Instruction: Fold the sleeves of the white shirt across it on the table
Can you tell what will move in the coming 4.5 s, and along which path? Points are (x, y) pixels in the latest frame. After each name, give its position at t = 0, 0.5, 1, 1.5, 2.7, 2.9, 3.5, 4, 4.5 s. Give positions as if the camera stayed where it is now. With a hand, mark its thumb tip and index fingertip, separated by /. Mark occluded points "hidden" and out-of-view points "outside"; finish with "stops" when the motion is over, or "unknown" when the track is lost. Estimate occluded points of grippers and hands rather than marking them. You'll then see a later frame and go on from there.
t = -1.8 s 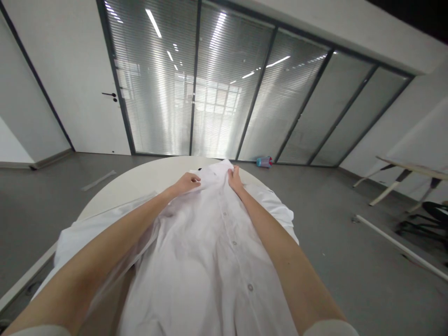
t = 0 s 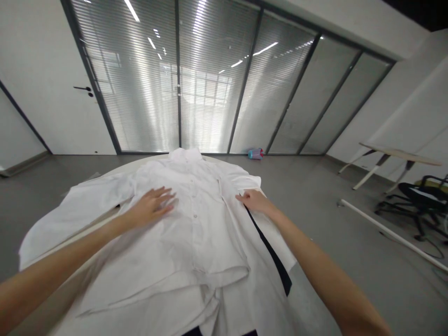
white button-up shirt: (186, 215) (182, 217) (180, 218) (178, 221) (179, 238) (179, 239) (181, 240) stops
left hand: (171, 209)/(175, 199) outside/(176, 271) (151, 313)/(166, 291) (103, 318)/(109, 295) outside outside outside outside outside
right hand: (236, 196)/(244, 204) (273, 187)/(276, 191) (247, 184)/(250, 185) (253, 258)/(243, 249) (304, 276)/(299, 265) (296, 286)/(293, 275) (274, 316)/(265, 304) (269, 317)/(259, 309) (275, 300)/(271, 286)

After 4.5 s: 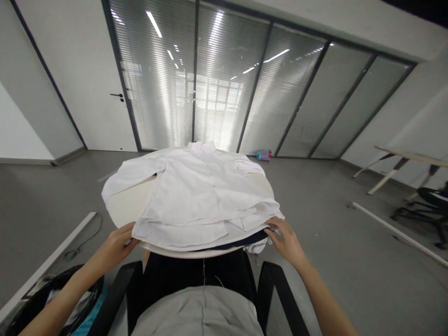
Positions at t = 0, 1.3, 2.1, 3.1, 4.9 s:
left hand: (140, 234)/(147, 234) (147, 216)/(156, 212) (155, 224)/(160, 222) (144, 228)/(152, 224) (102, 164)/(97, 168)
right hand: (267, 229)/(265, 223) (285, 207)/(278, 201) (225, 205)/(224, 207) (276, 209)/(278, 216) (227, 173)/(228, 178)

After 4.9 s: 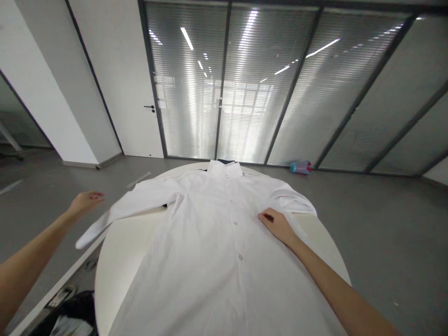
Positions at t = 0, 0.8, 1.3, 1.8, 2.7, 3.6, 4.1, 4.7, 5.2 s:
white button-up shirt: (224, 238) (228, 233) (231, 230) (228, 224) (227, 243) (225, 248) (230, 241) (230, 237) (225, 240)
left hand: (111, 191)/(107, 194) (200, 173)/(197, 171) (214, 173)/(213, 170) (219, 179)/(215, 169) (149, 286)/(154, 260) unknown
right hand: (259, 215)/(260, 221) (259, 217)/(258, 221) (246, 178)/(247, 173) (233, 170)/(236, 162) (340, 306)/(341, 282) (353, 308)/(353, 305) (267, 192)/(269, 185) (277, 186)/(281, 182) (311, 201)/(314, 204)

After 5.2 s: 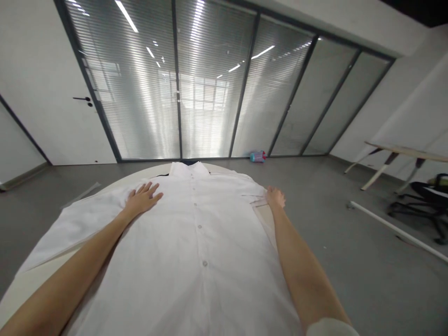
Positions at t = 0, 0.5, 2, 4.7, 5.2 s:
white button-up shirt: (197, 243) (197, 241) (205, 254) (196, 250) (196, 251)
left hand: (161, 193)/(157, 184) (161, 194)/(158, 185) (188, 186)/(186, 175) (113, 279)/(121, 265) (110, 285)/(117, 269)
right hand: (268, 187)/(270, 190) (272, 193)/(275, 194) (251, 201)/(248, 197) (221, 209)/(221, 199) unknown

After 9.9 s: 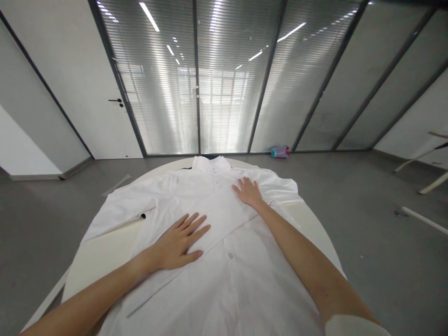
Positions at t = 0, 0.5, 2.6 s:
left hand: (200, 254)/(211, 227) (189, 263)/(201, 236) (138, 167)/(135, 154)

